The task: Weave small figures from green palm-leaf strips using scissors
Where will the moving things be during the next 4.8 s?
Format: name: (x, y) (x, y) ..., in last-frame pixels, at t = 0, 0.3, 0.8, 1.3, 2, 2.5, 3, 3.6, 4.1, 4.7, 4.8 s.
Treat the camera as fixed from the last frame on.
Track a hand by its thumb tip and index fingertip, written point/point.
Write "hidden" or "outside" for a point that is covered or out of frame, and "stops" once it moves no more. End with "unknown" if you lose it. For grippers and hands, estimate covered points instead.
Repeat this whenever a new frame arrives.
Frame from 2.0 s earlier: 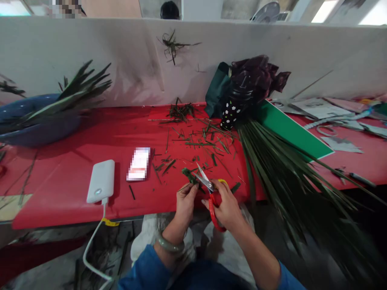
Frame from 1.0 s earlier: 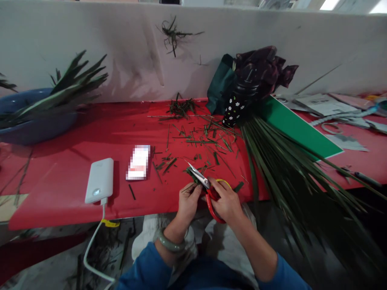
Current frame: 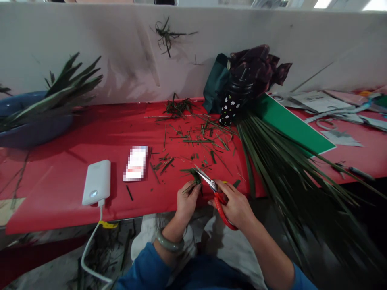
scissors with red and yellow handles: (217, 193) (219, 194) (222, 186) (228, 170) (224, 165) stops
small woven palm-leaf figure: (196, 176) (196, 176) (194, 175) (193, 175) (194, 175) (192, 176) (189, 158) (185, 139) (187, 137) (186, 139) (185, 139)
right hand: (213, 199)/(213, 181) (213, 200)/(214, 182) (220, 192)/(223, 175) (226, 177)/(227, 166) (216, 227)/(209, 219) (251, 216)/(249, 207) (187, 201)/(183, 190) (184, 143)/(185, 139) (190, 141)/(188, 136) (190, 143)/(188, 143) (190, 143)/(188, 144)

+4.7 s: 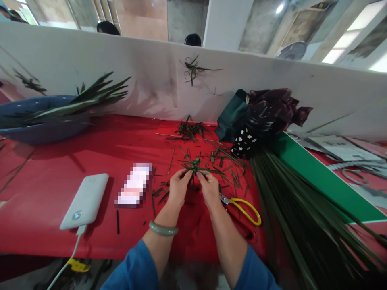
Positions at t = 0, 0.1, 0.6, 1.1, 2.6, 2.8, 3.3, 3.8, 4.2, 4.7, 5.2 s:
small woven palm-leaf figure: (194, 168) (194, 167) (192, 168) (191, 169) (192, 169) (192, 168) (186, 183) (187, 195) (188, 196) (187, 196) (200, 198)
left hand: (192, 172)/(192, 170) (192, 172)/(191, 171) (189, 172)/(190, 173) (189, 172)/(189, 173) (194, 176)/(191, 173) (193, 175)/(191, 172) (187, 192)/(185, 187) (189, 202)/(187, 198) (188, 202)/(186, 198) (188, 204)/(187, 202) (194, 210)/(195, 204)
right hand: (198, 173)/(196, 172) (198, 173)/(195, 173) (198, 174)/(197, 176) (199, 174)/(197, 176) (196, 174)/(195, 176) (196, 174)/(194, 175) (190, 188)/(188, 187) (194, 201)/(192, 200) (195, 201)/(193, 202) (197, 204)/(199, 200) (202, 201)/(199, 201)

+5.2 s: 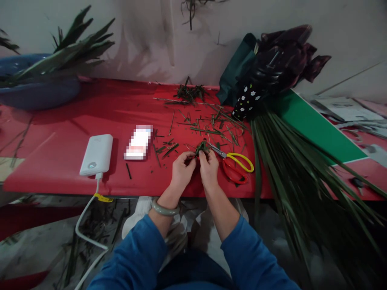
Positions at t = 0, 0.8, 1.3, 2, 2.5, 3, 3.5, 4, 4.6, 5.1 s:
small woven palm-leaf figure: (200, 150) (198, 147) (196, 148) (196, 147) (198, 148) (194, 147) (194, 149) (194, 149) (194, 149) (190, 150)
left hand: (195, 160)/(196, 155) (195, 157)/(196, 153) (195, 158)/(195, 157) (192, 157)/(194, 156) (191, 157)/(193, 157) (192, 157)/(194, 156) (196, 159)/(194, 158) (190, 156)/(193, 154) (192, 155)/(193, 156) (189, 155)/(188, 151)

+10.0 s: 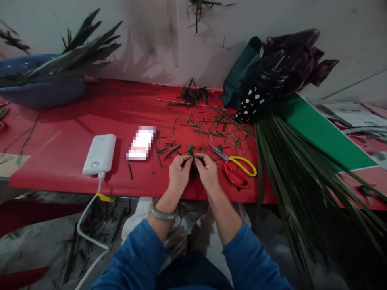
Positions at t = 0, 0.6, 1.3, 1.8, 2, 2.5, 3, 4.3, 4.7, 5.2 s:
right hand: (196, 159)/(193, 157) (200, 158)/(199, 157) (200, 165)/(200, 163) (200, 162)/(198, 159) (200, 161)/(199, 158) (199, 161)/(199, 156) (202, 160)/(201, 165) (209, 158)/(205, 152) (201, 161)/(198, 159) (204, 159)/(205, 168)

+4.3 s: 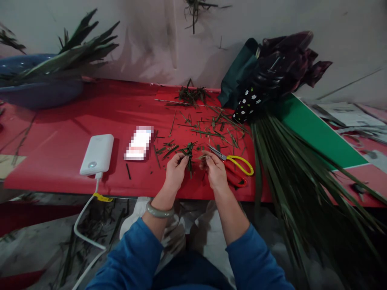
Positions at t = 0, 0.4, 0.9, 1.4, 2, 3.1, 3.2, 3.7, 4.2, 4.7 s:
small woven palm-leaf figure: (189, 154) (193, 155) (193, 155) (193, 155) (195, 156) (199, 156) stops
left hand: (188, 157)/(188, 159) (192, 159)/(193, 160) (192, 160)/(193, 161) (192, 160)/(193, 159) (194, 161)/(197, 157) (195, 162)/(199, 160) stops
right hand: (207, 157)/(202, 152) (198, 160)/(196, 159) (201, 158)/(202, 167) (199, 160)/(202, 170) (202, 158)/(201, 165) (201, 160)/(199, 160) stops

